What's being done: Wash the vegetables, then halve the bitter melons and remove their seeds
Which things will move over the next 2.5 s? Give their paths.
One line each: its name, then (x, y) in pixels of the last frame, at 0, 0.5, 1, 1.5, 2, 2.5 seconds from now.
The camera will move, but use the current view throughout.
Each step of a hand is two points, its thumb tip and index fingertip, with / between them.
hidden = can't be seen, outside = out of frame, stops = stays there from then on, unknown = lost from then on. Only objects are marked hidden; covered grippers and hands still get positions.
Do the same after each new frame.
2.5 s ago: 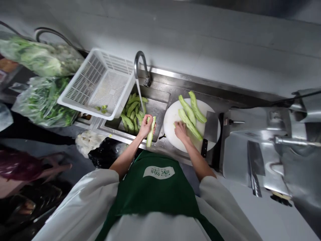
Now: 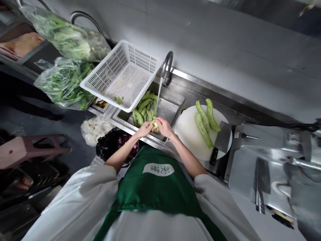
bitter melon half: (154, 125) (148, 123) (124, 125) (112, 128) (116, 133) (180, 122)
left hand: (155, 125)/(155, 129) (147, 126)/(143, 130) (122, 131)/(123, 133) (109, 136)/(110, 137) (111, 140)/(114, 140) (110, 151)/(109, 151)
right hand: (156, 120)/(154, 123) (148, 121)/(147, 120) (123, 123)/(123, 122) (110, 123)/(111, 123) (114, 129)/(114, 128) (184, 125)/(192, 130)

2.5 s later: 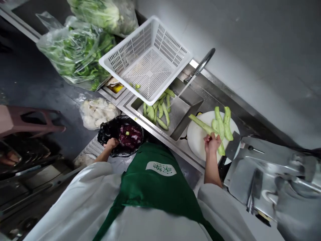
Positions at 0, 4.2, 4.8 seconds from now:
bitter melon half: (203, 126) (221, 132) (221, 132)
right hand: (210, 130)/(215, 136) (179, 100)/(180, 97) (183, 100)/(183, 99)

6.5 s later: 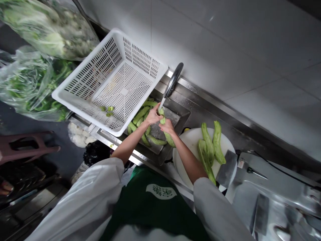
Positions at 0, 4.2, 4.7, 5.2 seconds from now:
long bitter melon: (167, 131) (158, 112) (158, 127) (162, 151)
right hand: (159, 125)/(160, 123) (163, 110)/(162, 109) (167, 103)/(169, 101) unknown

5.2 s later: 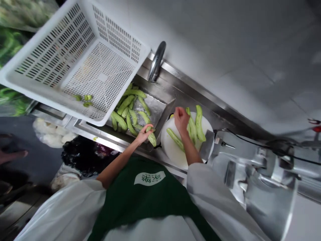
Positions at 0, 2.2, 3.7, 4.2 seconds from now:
long bitter melon: (151, 136) (156, 138) (161, 131) (179, 125)
cleaver with black handle: (207, 147) (199, 159) (221, 175) (233, 178)
left hand: (154, 130)/(154, 127) (172, 144)/(162, 137) (153, 146)/(161, 137) (181, 143)/(182, 139)

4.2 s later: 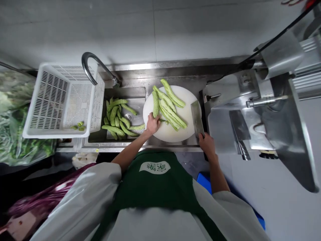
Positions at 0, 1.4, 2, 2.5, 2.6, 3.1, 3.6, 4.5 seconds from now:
long bitter melon: (155, 104) (155, 104) (149, 113) (169, 130) stops
cleaver with black handle: (198, 120) (173, 137) (178, 129) (175, 126) (174, 126) (165, 124) (153, 113) (167, 131)
left hand: (158, 121)/(160, 117) (107, 152)/(105, 152) (141, 123)/(142, 115) (162, 125)/(165, 122) (160, 122)/(162, 120) stops
right hand: (200, 134)/(200, 136) (187, 148)/(190, 151) (186, 138)/(186, 140) (184, 136)/(186, 137) (184, 136)/(186, 137) (180, 137)/(183, 139) (170, 126)/(173, 128) (186, 143)/(189, 145)

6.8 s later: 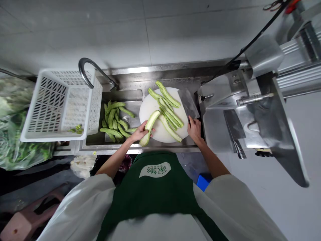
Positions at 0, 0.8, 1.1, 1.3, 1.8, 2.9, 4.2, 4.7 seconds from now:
long bitter melon: (149, 127) (152, 123) (156, 125) (153, 126) (135, 127) (98, 147) (104, 133) (110, 133)
left hand: (150, 131)/(153, 126) (155, 113)/(155, 109) (159, 122)/(157, 113) (154, 125)/(153, 116) (136, 131)/(136, 120) (78, 143)/(90, 132) (77, 128)/(94, 128) (89, 126)/(102, 126)
right hand: (189, 123)/(189, 116) (179, 118)/(179, 114) (159, 109)/(152, 115) (156, 112)/(151, 119) (135, 121)/(132, 127) (88, 138)/(87, 138) (108, 131)/(109, 133) (108, 128)/(111, 131)

